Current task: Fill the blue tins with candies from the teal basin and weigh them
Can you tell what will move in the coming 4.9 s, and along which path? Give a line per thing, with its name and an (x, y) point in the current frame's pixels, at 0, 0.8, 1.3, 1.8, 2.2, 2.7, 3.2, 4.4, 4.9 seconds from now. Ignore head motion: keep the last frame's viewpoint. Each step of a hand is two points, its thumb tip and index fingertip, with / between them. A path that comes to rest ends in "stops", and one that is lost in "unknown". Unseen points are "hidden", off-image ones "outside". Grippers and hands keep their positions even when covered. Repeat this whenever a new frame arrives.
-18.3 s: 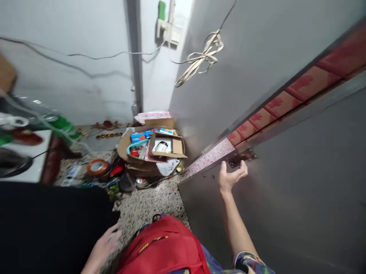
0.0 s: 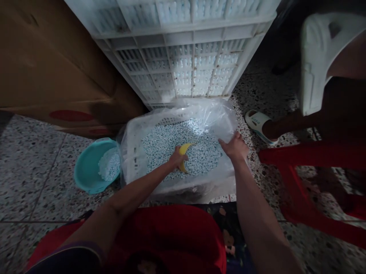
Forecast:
yellow plastic bowl: (186, 156) (187, 151) (106, 155) (90, 165) (79, 143) (195, 139) (199, 157) (143, 145) (72, 169)
plastic-lined white candy crate: (180, 150) (184, 153) (198, 150) (198, 149) (185, 152) (180, 150) (179, 149) (180, 158) (184, 155)
left hand: (188, 158)/(182, 148) (173, 148)/(177, 147) (69, 159)/(89, 154) (95, 173)/(87, 162) (91, 161)/(41, 145) (193, 152)/(189, 134) (193, 157)/(195, 153) (112, 145)/(130, 142) (50, 171)/(56, 169)
right hand: (220, 139)/(235, 134) (219, 137)/(236, 133) (217, 137)/(239, 130) (217, 137)/(240, 132) (222, 134)/(236, 134) (229, 129)/(235, 133) (229, 130)/(234, 132) (226, 131)/(233, 132) unknown

